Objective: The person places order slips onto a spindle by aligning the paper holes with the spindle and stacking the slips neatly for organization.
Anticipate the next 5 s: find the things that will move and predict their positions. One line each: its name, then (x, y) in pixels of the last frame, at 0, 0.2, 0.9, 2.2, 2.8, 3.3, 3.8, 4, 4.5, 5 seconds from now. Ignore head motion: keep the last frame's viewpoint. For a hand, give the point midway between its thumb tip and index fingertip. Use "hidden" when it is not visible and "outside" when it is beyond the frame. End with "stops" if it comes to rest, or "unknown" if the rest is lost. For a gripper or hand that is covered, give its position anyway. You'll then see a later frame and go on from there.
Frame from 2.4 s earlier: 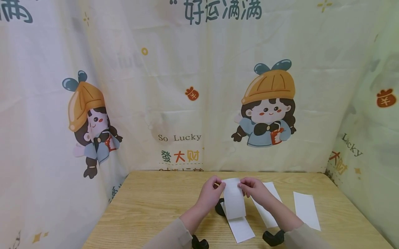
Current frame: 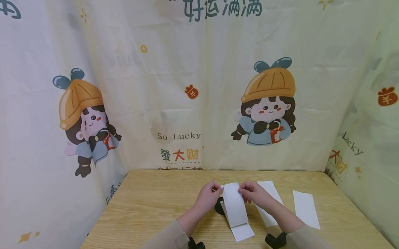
white paper order slip: (235, 204) (235, 206) (237, 214) (237, 217) stops
left hand: (223, 192) (222, 194) (223, 199) (221, 202) (220, 205) (220, 206) (220, 206) (221, 206) (220, 207) (219, 208)
right hand: (239, 193) (239, 195) (238, 200) (238, 205) (238, 207) (239, 208) (239, 208) (239, 208) (241, 206) (259, 197)

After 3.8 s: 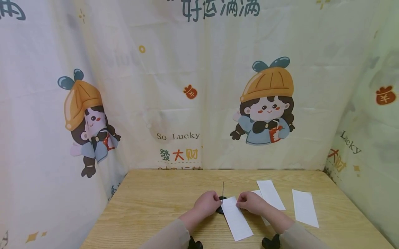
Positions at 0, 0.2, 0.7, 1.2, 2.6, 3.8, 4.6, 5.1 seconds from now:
right hand: (238, 208) (238, 208) (241, 205) (258, 196) (310, 197) (313, 201) (312, 200) (308, 196)

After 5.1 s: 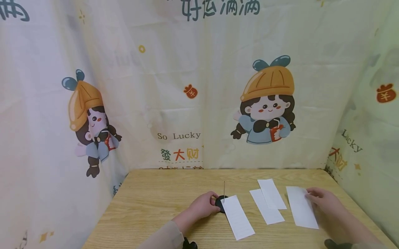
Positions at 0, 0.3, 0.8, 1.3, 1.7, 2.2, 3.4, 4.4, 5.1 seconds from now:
white paper order slip: (302, 207) (299, 205) (292, 200) (280, 198) (268, 199) (254, 200) (238, 197) stops
left hand: (219, 207) (219, 207) (219, 207) (219, 207) (219, 207) (219, 207) (220, 206) (223, 181) (226, 182)
right hand: (309, 195) (305, 192) (298, 188) (285, 186) (274, 186) (256, 186) (241, 182) stops

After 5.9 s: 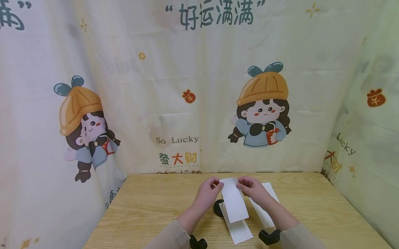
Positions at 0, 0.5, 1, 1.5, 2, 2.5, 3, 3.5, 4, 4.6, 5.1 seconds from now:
white paper order slip: (234, 199) (234, 200) (234, 200) (234, 200) (234, 200) (233, 200) (233, 201) (233, 202) (234, 204) (234, 209) (234, 213)
left hand: (224, 185) (223, 186) (223, 187) (222, 187) (222, 187) (222, 187) (221, 188) (221, 190) (221, 193) (221, 198) (221, 202)
right hand: (237, 185) (237, 186) (237, 186) (237, 186) (236, 187) (236, 187) (236, 188) (236, 189) (236, 191) (235, 196) (235, 200)

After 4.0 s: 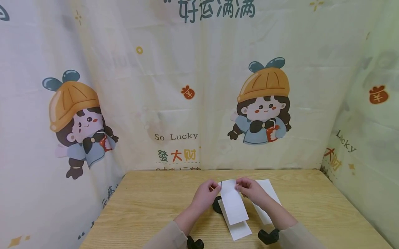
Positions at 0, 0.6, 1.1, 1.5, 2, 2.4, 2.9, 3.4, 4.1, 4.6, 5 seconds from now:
white paper order slip: (234, 201) (234, 206) (234, 209) (234, 211) (233, 212) (234, 213) (235, 217) stops
left hand: (221, 190) (220, 195) (220, 198) (220, 200) (219, 196) (219, 198) (219, 201) (218, 204) stops
right hand: (235, 188) (234, 192) (234, 196) (234, 199) (234, 200) (234, 202) (235, 205) (236, 207) (237, 208) (236, 206) (237, 202)

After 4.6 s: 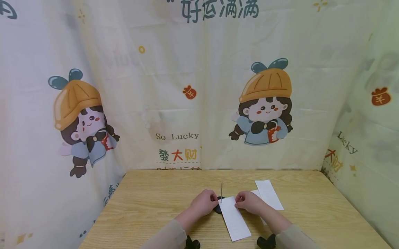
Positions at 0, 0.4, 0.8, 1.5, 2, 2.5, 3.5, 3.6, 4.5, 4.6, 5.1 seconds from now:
right hand: (237, 207) (238, 203) (249, 197) (270, 190) (274, 188) (271, 186) (275, 189) (275, 189) (277, 186) (277, 185) (267, 185)

